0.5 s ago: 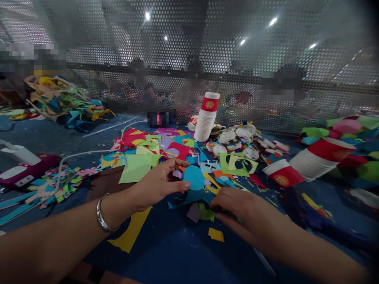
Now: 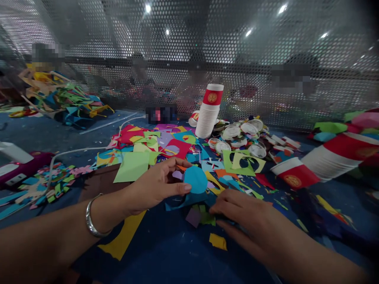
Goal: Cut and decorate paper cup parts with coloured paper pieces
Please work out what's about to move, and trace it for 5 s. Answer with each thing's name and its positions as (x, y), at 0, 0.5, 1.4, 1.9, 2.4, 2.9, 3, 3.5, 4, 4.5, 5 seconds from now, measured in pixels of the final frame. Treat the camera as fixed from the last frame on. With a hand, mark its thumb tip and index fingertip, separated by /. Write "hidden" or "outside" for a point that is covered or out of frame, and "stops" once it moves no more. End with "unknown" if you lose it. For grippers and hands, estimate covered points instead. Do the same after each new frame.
blue paper-covered cup base with purple tabs: (195, 181) (196, 184) (196, 184) (195, 183) (195, 183) (196, 190) (196, 190) (196, 189) (200, 192) (211, 244) (209, 240)
small green paper strip: (212, 219) (212, 219) (212, 219) (212, 219) (212, 219) (212, 219) (212, 219) (214, 226) hidden hidden hidden
left hand: (195, 187)/(192, 168) (195, 191)/(192, 170) (195, 192)/(192, 169) (194, 191)/(191, 168) (194, 192)/(191, 168) (194, 196)/(194, 173) (194, 198)/(195, 174) (194, 196)/(195, 173) (196, 198)/(200, 174) (206, 255)/(222, 220) (204, 255)/(224, 217)
right hand: (222, 219)/(211, 220) (228, 221)/(218, 230) (219, 226)/(216, 225) (220, 221)/(216, 220) (222, 218)/(215, 219) (224, 206)/(225, 215) (224, 209)/(223, 217) (223, 224)/(216, 228) (227, 210)/(226, 211) (222, 211)/(220, 214) (223, 212)/(220, 216)

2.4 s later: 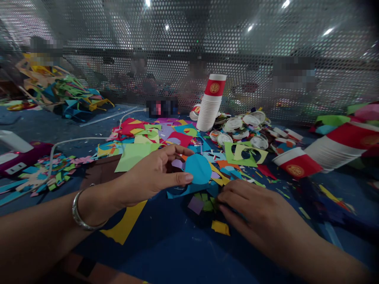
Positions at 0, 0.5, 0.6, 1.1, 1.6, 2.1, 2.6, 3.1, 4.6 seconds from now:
blue paper-covered cup base with purple tabs: (198, 170) (198, 176) (199, 177) (198, 175) (203, 177) (215, 226) (213, 222) (212, 216) (212, 204)
small green paper strip: (215, 207) (215, 207) (215, 207) (216, 213) hidden hidden hidden hidden (223, 188)
left hand: (197, 177)/(194, 156) (197, 181)/(197, 161) (197, 183)/(197, 162) (197, 181)/(197, 161) (199, 182)/(202, 161) (209, 236)/(225, 204) (208, 236)/(228, 201) (210, 227)/(211, 201) (217, 226)/(202, 195)
right hand: (224, 204)/(217, 207) (227, 192)/(228, 202) (226, 196)/(226, 203) (225, 211)/(219, 214) (230, 197)/(229, 197) (225, 197)/(222, 200) (226, 198)/(223, 202) (227, 199)/(224, 203) (223, 188)/(224, 191)

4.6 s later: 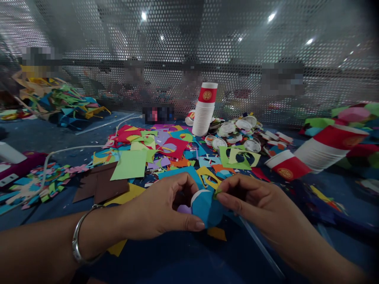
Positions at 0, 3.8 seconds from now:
blue paper-covered cup base with purple tabs: (207, 208) (201, 232)
small green paper strip: (216, 192) (214, 250)
left hand: (211, 231)/(197, 200) (210, 222)/(204, 192)

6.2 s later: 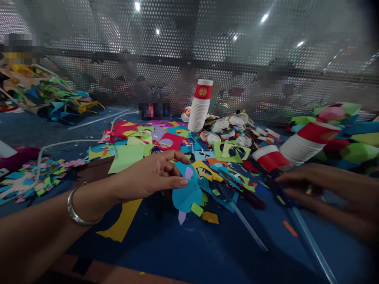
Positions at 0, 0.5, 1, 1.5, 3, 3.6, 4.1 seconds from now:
blue paper-covered cup base with purple tabs: (187, 194) (181, 193) (185, 195) (186, 200) (198, 223) (207, 232) (206, 222)
small green paper strip: (197, 210) (189, 209) (192, 208) (194, 214) (205, 247) (208, 254) (208, 241)
left hand: (191, 182)/(190, 166) (186, 180)/(187, 167) (190, 180)/(189, 167) (193, 183)/(192, 171) (204, 201)/(210, 179) (208, 215)/(221, 184) (207, 213)/(218, 187)

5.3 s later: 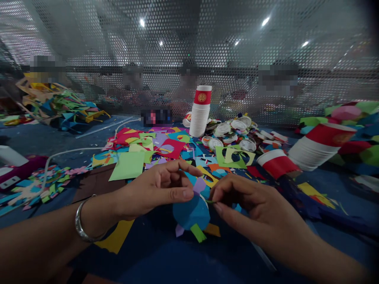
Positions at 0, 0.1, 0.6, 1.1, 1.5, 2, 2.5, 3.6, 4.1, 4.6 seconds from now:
blue paper-covered cup base with purple tabs: (191, 211) (188, 207) (187, 215) (188, 222) (188, 225) (188, 225) (188, 226) (194, 220) (195, 215) (199, 223)
small green paper strip: (198, 233) (195, 227) (189, 231) (189, 239) (189, 244) (188, 246) (188, 247) (195, 242) (186, 236) (183, 232)
small green paper strip: (210, 202) (211, 205) (205, 216) (205, 222) hidden hidden hidden (213, 227) (210, 233) (207, 247)
left hand: (197, 193)/(201, 176) (197, 190)/(198, 175) (200, 202)/(198, 180) (203, 210)/(202, 184) (206, 215)/(205, 185) (205, 213)/(203, 182) (205, 212)/(204, 182) (198, 224)/(202, 187) (192, 213)/(195, 198) (196, 203)/(198, 193)
right hand: (217, 205)/(216, 208) (217, 207)/(217, 210) (209, 221)/(212, 221) (211, 224)/(213, 225) (209, 226)/(212, 226) (208, 225)/(207, 225) (203, 225)/(204, 224) (203, 211)/(207, 214) (208, 197)/(211, 207) (203, 209)/(207, 213)

